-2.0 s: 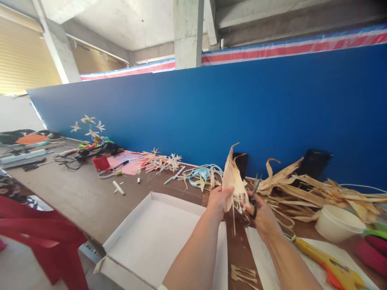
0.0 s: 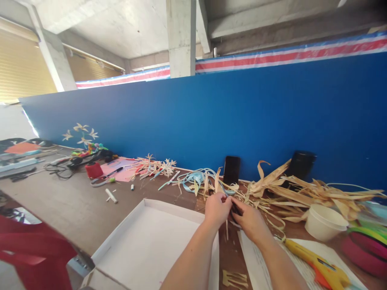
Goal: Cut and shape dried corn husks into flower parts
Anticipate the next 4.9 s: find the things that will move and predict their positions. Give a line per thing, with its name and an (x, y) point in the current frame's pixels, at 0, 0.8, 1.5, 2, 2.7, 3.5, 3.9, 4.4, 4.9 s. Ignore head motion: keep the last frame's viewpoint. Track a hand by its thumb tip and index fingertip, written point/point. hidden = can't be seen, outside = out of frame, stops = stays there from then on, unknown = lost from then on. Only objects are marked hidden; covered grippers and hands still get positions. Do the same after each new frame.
large fringed corn husk: (219, 186) (220, 185) (223, 198) (226, 183) (229, 190) (240, 186) stops
black-handled scissors: (233, 205) (229, 201) hidden hidden hidden hidden (265, 215) (265, 215) hidden
thin corn husk strip: hidden hidden hidden hidden hidden hidden hidden (249, 237) (254, 252)
left hand: (229, 198)/(229, 204) (224, 194)/(225, 200) (217, 205)/(214, 198) (220, 184)/(214, 178) (225, 191)/(220, 188) (235, 215)/(230, 206) unknown
right hand: (233, 210)/(227, 196) (232, 207)/(231, 196) (262, 200)/(259, 192) (259, 198)/(257, 190) (263, 197)/(262, 190) (263, 197)/(260, 191) (275, 195)/(272, 187) (293, 193)/(290, 189) (265, 197)/(268, 194)

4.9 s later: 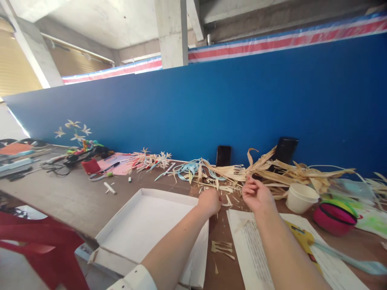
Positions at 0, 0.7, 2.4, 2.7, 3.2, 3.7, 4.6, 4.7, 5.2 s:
left hand: (220, 204)/(222, 203) (226, 210)/(228, 211) (222, 199)/(221, 196) (220, 200)/(221, 196) (237, 215)/(235, 212) (214, 187)/(215, 188) (212, 185)/(213, 184) (212, 184)/(212, 183) (216, 180)/(211, 180)
right hand: (249, 179)/(252, 176) (251, 182)/(249, 177) (250, 181)/(246, 176) (249, 181)/(246, 177) (252, 181)/(248, 176) (250, 181)/(248, 176) (248, 182)/(245, 177) (248, 182)/(244, 176) (260, 182)/(258, 176)

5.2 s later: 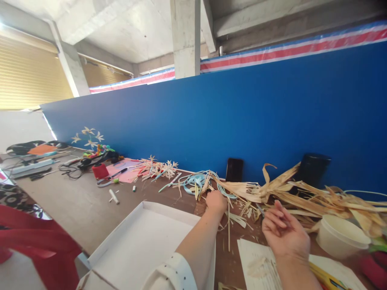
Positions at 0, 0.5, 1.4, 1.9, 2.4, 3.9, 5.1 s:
small corn husk piece: hidden (262, 210) (236, 208) (235, 211) (235, 211) hidden (261, 204)
left hand: (225, 198)/(219, 197) (226, 198)/(224, 198) (237, 211)/(235, 209) (232, 210)/(235, 212) (237, 210)/(235, 215) (242, 211)/(240, 212) (230, 213)/(232, 213)
right hand: (282, 211)/(278, 202) (284, 210)/(279, 200) (238, 208)/(236, 209) (236, 211)/(236, 214) (237, 210)/(238, 214) unknown

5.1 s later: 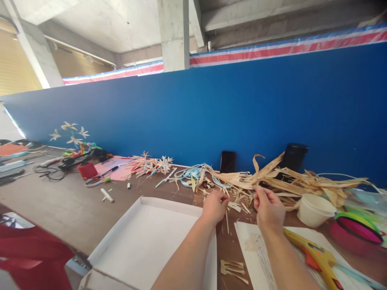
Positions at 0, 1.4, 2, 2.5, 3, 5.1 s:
small corn husk piece: (255, 189) (260, 190) (262, 188) (239, 191) (236, 197) (225, 192)
left hand: (227, 201)/(228, 201) (237, 207)/(240, 208) (251, 214)/(251, 217) (240, 194)/(238, 197) (236, 196)/(237, 200) (225, 191)/(225, 193)
right hand: (257, 187)/(255, 188) (264, 188)/(261, 189) (266, 187)/(261, 185) (244, 190)/(239, 187) (239, 193)/(237, 194) (286, 182)/(283, 183)

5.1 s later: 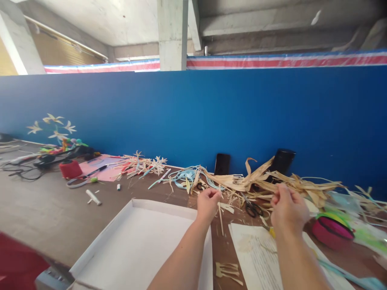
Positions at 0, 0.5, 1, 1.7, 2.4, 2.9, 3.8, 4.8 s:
black-handled scissors: (250, 207) (251, 208) (258, 207) (233, 215) (230, 214) stops
right hand: (278, 184)/(275, 185) (248, 201)/(250, 198) (258, 199)/(261, 198) (229, 212)/(227, 205) (227, 213)/(223, 207) stops

